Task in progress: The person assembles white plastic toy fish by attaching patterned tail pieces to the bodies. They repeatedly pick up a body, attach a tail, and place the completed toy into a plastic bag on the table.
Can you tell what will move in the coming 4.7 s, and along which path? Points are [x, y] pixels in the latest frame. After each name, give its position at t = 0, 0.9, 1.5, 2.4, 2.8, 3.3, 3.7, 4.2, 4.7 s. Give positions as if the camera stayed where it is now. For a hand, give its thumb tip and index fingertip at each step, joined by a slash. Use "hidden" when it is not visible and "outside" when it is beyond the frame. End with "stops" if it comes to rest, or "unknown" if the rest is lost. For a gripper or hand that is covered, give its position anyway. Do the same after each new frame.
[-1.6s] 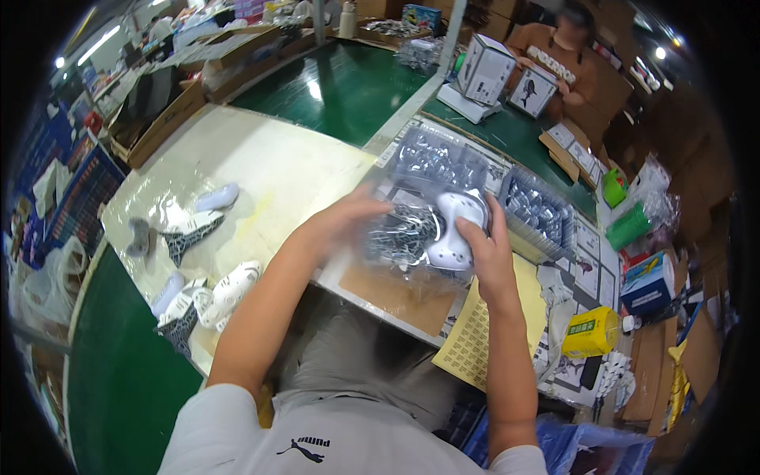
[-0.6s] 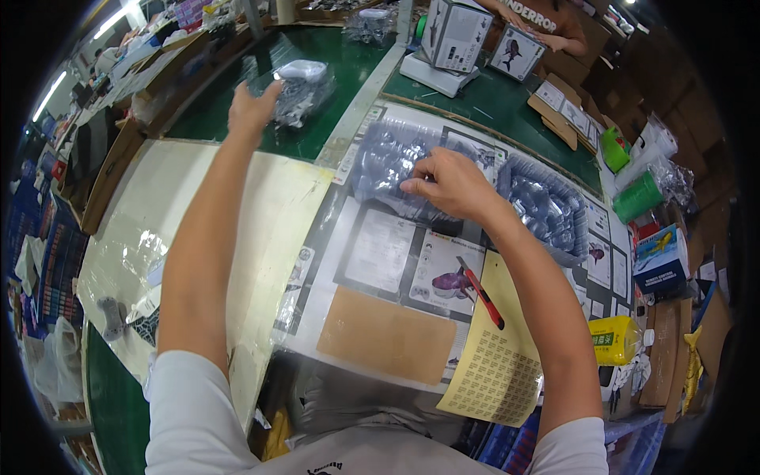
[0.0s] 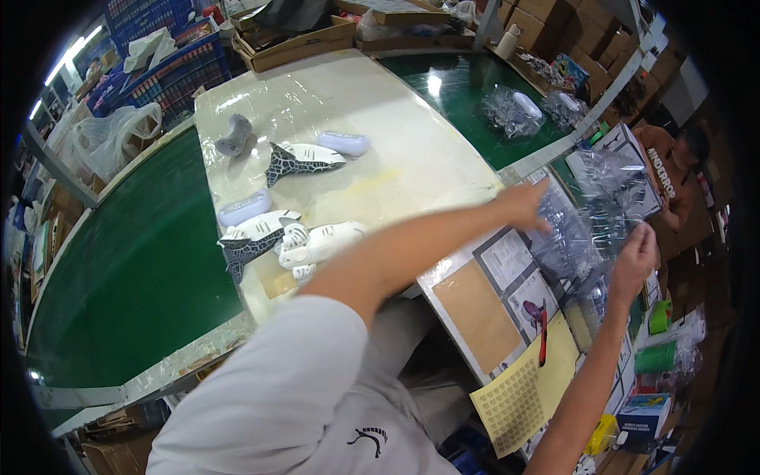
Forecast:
empty clear plastic tray: [612, 196] [465, 257] [503, 273] stops
white toy fish body: [303, 159] [312, 175] [356, 140] [486, 402] [495, 402] [500, 398] [504, 395] [502, 392] [457, 367]
left hand: [541, 225]/[540, 178] [301, 182]/[309, 158] [358, 146]/[364, 122] [475, 419]/[481, 382] [483, 425]/[485, 386] [486, 415]/[497, 385] [495, 416]/[505, 381] [491, 414]/[501, 378] [459, 391]/[488, 348]
right hand: [631, 224]/[624, 227] [453, 236]/[453, 233] [580, 359]/[580, 357] [535, 379]/[536, 376] [535, 380]/[537, 376] [538, 376]/[537, 375] [541, 387]/[534, 380] [519, 385]/[520, 379] [499, 343]/[495, 328]

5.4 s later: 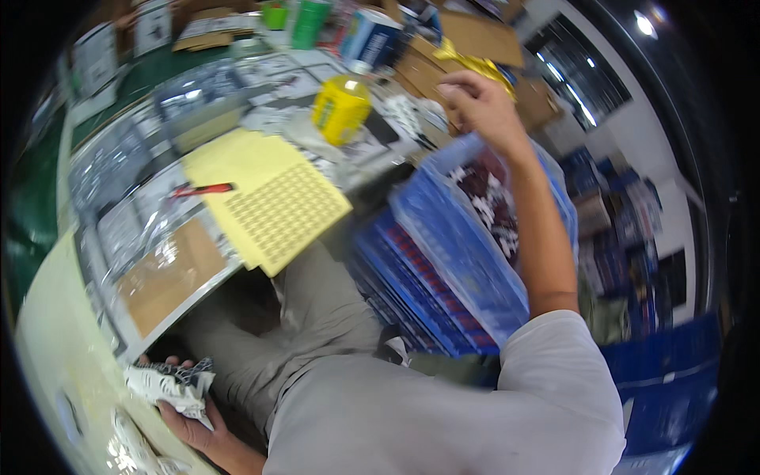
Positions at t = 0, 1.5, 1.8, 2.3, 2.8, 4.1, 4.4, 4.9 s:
white toy fish body: [170, 386] hidden hidden hidden hidden [72, 384] stops
segmented toy fish tail: hidden hidden [491, 196] [467, 224] [473, 227] [186, 284] [186, 250] [204, 238]
gray wiping cloth: [271, 121] [271, 121] [271, 121] hidden hidden [262, 107] [241, 110] [190, 212]
right hand: [441, 96]/[437, 93] [458, 226]/[459, 230] [504, 204]/[495, 201] [463, 226]/[463, 234] [468, 221]/[466, 217] [260, 107]/[267, 100] [250, 92]/[247, 93] [207, 235]/[212, 225]

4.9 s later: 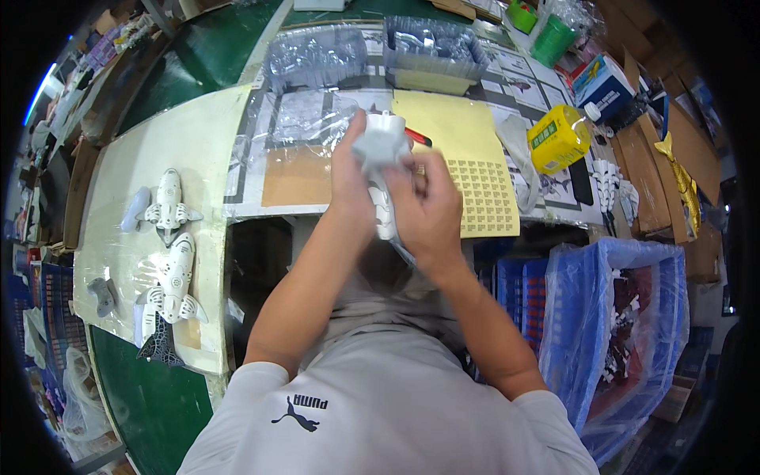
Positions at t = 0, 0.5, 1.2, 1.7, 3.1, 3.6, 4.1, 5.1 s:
segmented toy fish tail: [382, 178] [392, 143] [379, 175] [372, 199] hidden hidden [182, 157] [182, 157]
gray wiping cloth: [384, 148] [420, 181] [429, 170] [401, 145] hidden hidden hidden [553, 263]
segmented toy fish tail: hidden hidden hidden hidden [511, 404] [579, 378] [526, 248] [452, 255]
left hand: [353, 114]/[395, 126] [367, 76]/[407, 104] [373, 102]/[409, 114] [369, 133]/[401, 159] unknown
right hand: [389, 178]/[399, 173] [428, 201]/[437, 186] [439, 179]/[445, 173] [412, 133]/[410, 136] [544, 423]/[551, 418] [611, 398]/[614, 396] [579, 344]/[588, 337] [568, 224]/[554, 222]

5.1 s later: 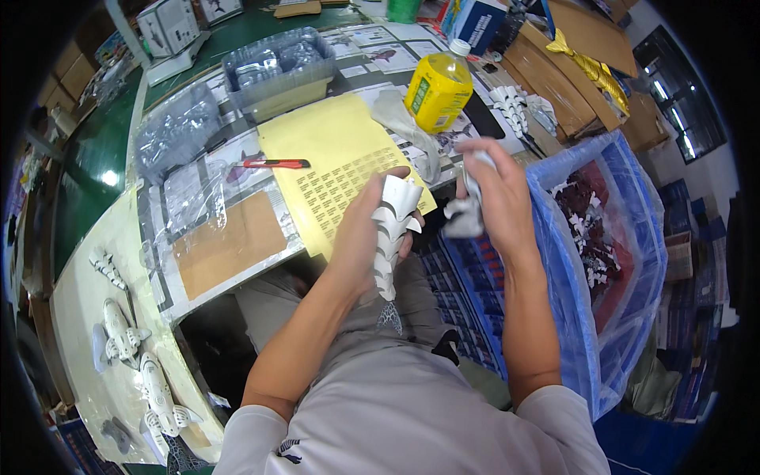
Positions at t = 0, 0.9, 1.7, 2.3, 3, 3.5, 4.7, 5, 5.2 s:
gray wiping cloth: [471, 202] hidden [657, 272] [499, 180] [597, 267] hidden [511, 184] [409, 141] [420, 170]
segmented toy fish tail: [392, 235] [577, 256] hidden hidden hidden hidden hidden hidden hidden
segmented toy fish tail: hidden hidden [614, 235] [437, 172] [571, 263] [571, 263] hidden hidden hidden
segmented toy fish tail: hidden hidden hidden hidden hidden [538, 319] [391, 166] [389, 206] [386, 192]
left hand: [372, 175]/[410, 173] [426, 246]/[425, 244] [473, 184]/[475, 181] [417, 149]/[449, 160] [408, 229]/[413, 234] [412, 249]/[414, 255] [371, 118]/[414, 122] [377, 132]/[407, 140] [377, 140]/[406, 138]
right hand: [466, 159]/[453, 163] [576, 271]/[581, 274] [664, 268]/[645, 231] [496, 169]/[434, 134] [618, 235]/[604, 238] [549, 321]/[552, 305] [544, 119]/[510, 118] [389, 123]/[406, 112] [413, 93]/[416, 107]

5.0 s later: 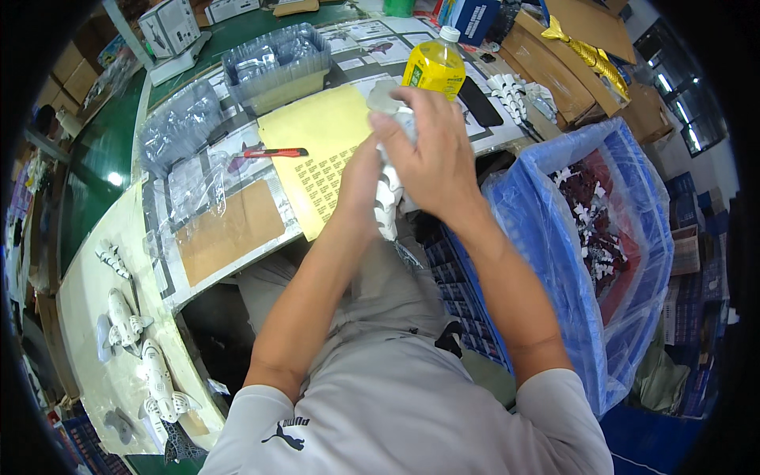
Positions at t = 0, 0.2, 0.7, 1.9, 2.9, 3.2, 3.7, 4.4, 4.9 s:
gray wiping cloth: [404, 128] [418, 158] [343, 199] hidden hidden [367, 199] [298, 168] [285, 227] [320, 269]
segmented toy fish tail: [389, 196] [387, 182] [326, 175] [109, 247] stops
segmented toy fish tail: hidden hidden hidden hidden [349, 175] [300, 211] [317, 230] [257, 216] [185, 209]
left hand: [374, 122]/[405, 130] [375, 130]/[404, 128] [300, 132]/[308, 118] [69, 185]/[68, 183] [316, 166]/[312, 136] [255, 176]/[287, 148] [285, 188]/[316, 185] [217, 185]/[227, 169] [150, 182]/[168, 175]
right hand: [382, 110]/[400, 101] [408, 83]/[413, 97] [343, 181]/[341, 176] [513, 219]/[516, 217] [349, 215]/[366, 187] [331, 164]/[336, 168] [289, 133]/[308, 154] [274, 227]/[279, 208] [317, 267]/[310, 248]

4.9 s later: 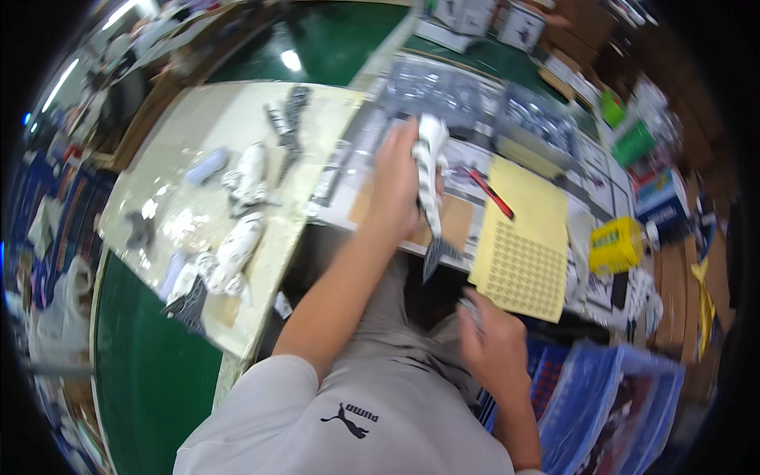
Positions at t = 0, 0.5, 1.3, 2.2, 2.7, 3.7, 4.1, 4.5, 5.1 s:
gray wiping cloth: [470, 311] hidden hidden hidden hidden hidden [507, 259] [534, 299] [563, 211]
segmented toy fish tail: [430, 176] [286, 109] [314, 119] stops
segmented toy fish tail: hidden hidden hidden [507, 285] [479, 304] [471, 256] [468, 252] [448, 231] [460, 262]
left hand: [410, 119]/[424, 130] [311, 87]/[291, 62] [478, 266]/[475, 239] [506, 245]/[519, 239] [499, 249]/[516, 261] [470, 204]/[487, 222] [460, 194]/[488, 221] [447, 183]/[481, 207] [464, 211]/[478, 240]
right hand: [471, 309]/[477, 290] [620, 421]/[619, 420] [573, 357]/[577, 354] [478, 336]/[498, 330] [502, 256]/[509, 237] [463, 281]/[465, 284] [488, 287]/[504, 258] [524, 315]/[521, 305] [473, 231]/[472, 224]

